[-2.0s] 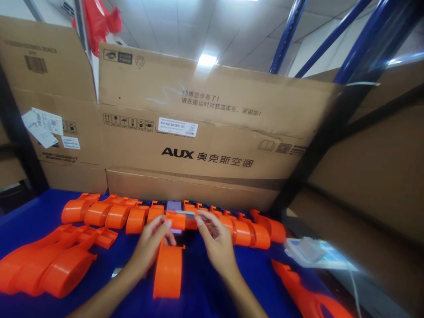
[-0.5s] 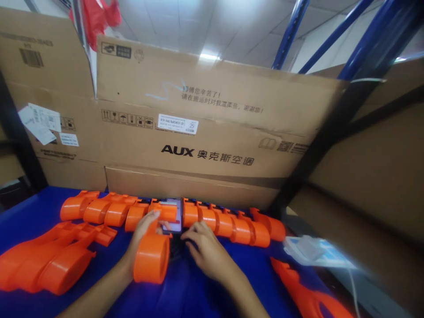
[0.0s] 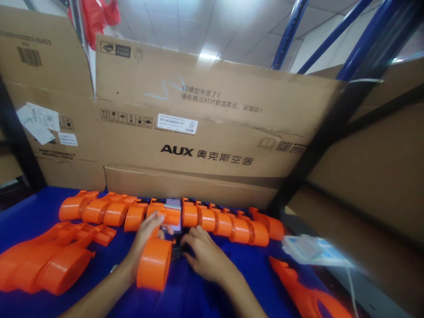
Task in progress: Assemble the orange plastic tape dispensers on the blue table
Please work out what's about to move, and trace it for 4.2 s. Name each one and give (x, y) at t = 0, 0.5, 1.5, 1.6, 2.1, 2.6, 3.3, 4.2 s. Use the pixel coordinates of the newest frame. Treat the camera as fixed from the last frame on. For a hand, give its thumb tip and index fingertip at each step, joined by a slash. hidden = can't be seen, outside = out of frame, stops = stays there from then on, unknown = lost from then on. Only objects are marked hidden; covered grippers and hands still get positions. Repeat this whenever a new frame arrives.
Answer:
orange tape dispenser body: (157, 252) (168, 260) (176, 272) (176, 272) (169, 266) stops
black plastic insert: hidden (196, 221) (181, 229) (181, 229) (173, 221) stops
left hand: (166, 214)/(165, 225) (172, 224)/(172, 222) (183, 238)/(180, 224) (183, 237)/(181, 224) (176, 226)/(175, 223) stops
right hand: (189, 252)/(183, 248) (198, 229)/(197, 223) (189, 237)/(183, 226) (190, 237)/(184, 222) (194, 242)/(187, 240) (189, 248)/(186, 242) (189, 251)/(193, 241) (192, 228)/(193, 220)

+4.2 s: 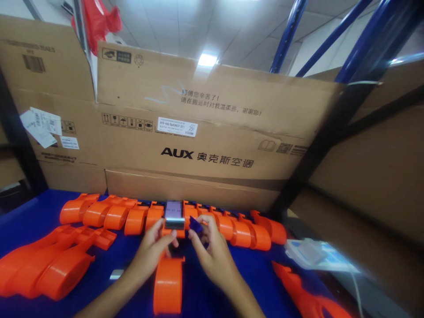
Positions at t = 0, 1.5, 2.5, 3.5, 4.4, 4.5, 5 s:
orange tape dispenser body: (169, 271) (171, 275) (169, 285) (156, 263) (156, 268) (157, 270) (162, 271)
small blue plastic guard: (196, 226) (184, 240) (184, 243) (155, 216) (155, 218) (157, 220) (162, 223)
blue plastic side cover: hidden hidden hidden hidden (188, 266) (189, 252) (191, 234)
left hand: (177, 230)/(177, 226) (179, 234)/(179, 228) (182, 242)/(188, 230) (153, 213)/(166, 205) (155, 216)/(169, 207) (157, 219)/(170, 210) (163, 221)/(173, 216)
right hand: (192, 231)/(193, 223) (187, 241)/(192, 247) (186, 233)/(189, 233) (187, 280)/(176, 254) (194, 266)/(186, 250) (196, 254)/(191, 240) (203, 222)/(199, 219)

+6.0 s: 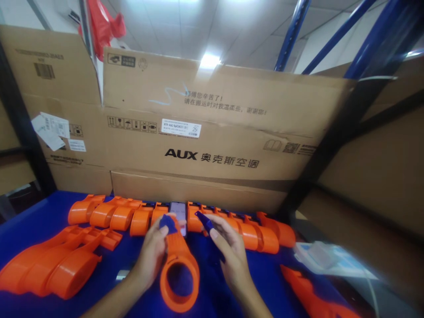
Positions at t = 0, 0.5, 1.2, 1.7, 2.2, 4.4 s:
orange tape dispenser body: (178, 265) (195, 254) (196, 253) (177, 231) (187, 226) (109, 267)
small blue plastic guard: (168, 224) (177, 237) (178, 236) hidden hidden hidden
blue plastic side cover: (208, 230) (203, 238) (203, 237) (196, 241) (192, 238) hidden
left hand: (171, 225)/(175, 216) (178, 238)/(175, 216) (180, 239)/(175, 215) (176, 240)/(173, 211) (179, 232)/(171, 217) (108, 285)/(92, 279)
right hand: (210, 227)/(206, 216) (198, 242)/(197, 221) (198, 241)/(197, 220) (190, 252)/(196, 218) (191, 247)/(190, 221) (223, 220)/(211, 226)

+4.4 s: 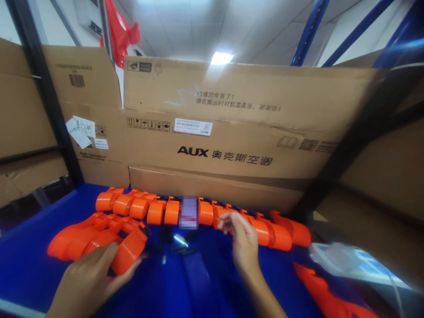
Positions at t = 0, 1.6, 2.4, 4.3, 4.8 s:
orange tape dispenser body: (101, 245) (101, 245) (103, 236) (175, 225) (176, 228)
left hand: (131, 262)/(118, 256) (126, 260)/(126, 240) (107, 244)/(113, 226) (174, 205)/(176, 210) (177, 208)/(179, 212)
right hand: (233, 213)/(222, 219) (230, 215)/(219, 221) (228, 218)/(216, 224) (194, 254)/(192, 256) (189, 249)/(186, 246)

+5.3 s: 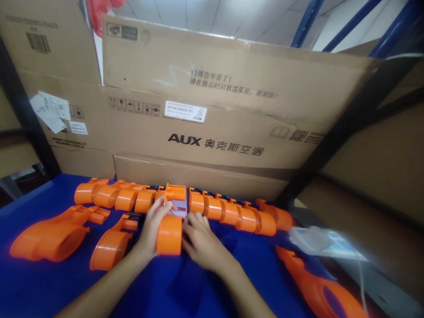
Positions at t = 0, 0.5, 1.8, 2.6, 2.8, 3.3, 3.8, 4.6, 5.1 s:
orange tape dispenser body: (171, 224) (169, 223) (174, 231) (176, 248) (177, 248) (182, 251) (180, 246) (185, 249) (186, 249)
metal cutter blade: hidden hidden hidden (206, 209) (206, 209) (203, 207) (200, 203) (190, 204) (189, 203)
left hand: (171, 202)/(173, 207) (168, 201)/(171, 206) (176, 206)/(177, 215) (180, 207)/(182, 211) (181, 208)/(183, 211) (184, 212)/(186, 210) (180, 209)/(183, 209) (186, 213)/(190, 215) (185, 213)/(185, 210)
right hand: (181, 237)/(179, 235) (182, 234)/(179, 231) (188, 223)/(185, 226) (204, 209)/(200, 204) (204, 210)/(200, 206) (203, 210)/(200, 201) (210, 206)/(209, 205) (203, 213)/(198, 204) (209, 240)/(201, 234)

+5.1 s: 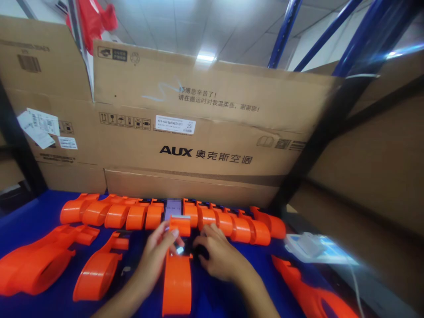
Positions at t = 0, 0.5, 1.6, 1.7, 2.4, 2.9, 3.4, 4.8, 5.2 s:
orange tape dispenser body: (178, 269) (180, 269) (181, 275) (178, 273) (177, 277) (177, 280) (177, 276) (177, 268) (177, 268)
metal cutter blade: (181, 216) (181, 218) (179, 224) (179, 222) (179, 224) (180, 225) (179, 223) (172, 219) (173, 218)
black plastic insert: (201, 252) (206, 231) (181, 230) (179, 228) (179, 230) (180, 231) (179, 230) (173, 225) (173, 224)
small blue plastic guard: hidden hidden hidden hidden hidden hidden (202, 223) (185, 227) (185, 226)
left hand: (177, 228)/(177, 224) (178, 228)/(177, 221) (185, 238)/(183, 228) (183, 235)/(182, 229) (184, 237)/(180, 233) (184, 237)/(182, 232) (183, 235)/(181, 229) (178, 228)/(178, 225) (177, 227)/(178, 225)
right hand: (204, 255)/(195, 249) (206, 235)/(203, 234) (191, 239)/(184, 222) (196, 234)/(188, 221) (202, 252)/(201, 246) (201, 255)/(202, 247) (199, 226)/(197, 232) (191, 236)/(182, 218) (191, 235)/(183, 216)

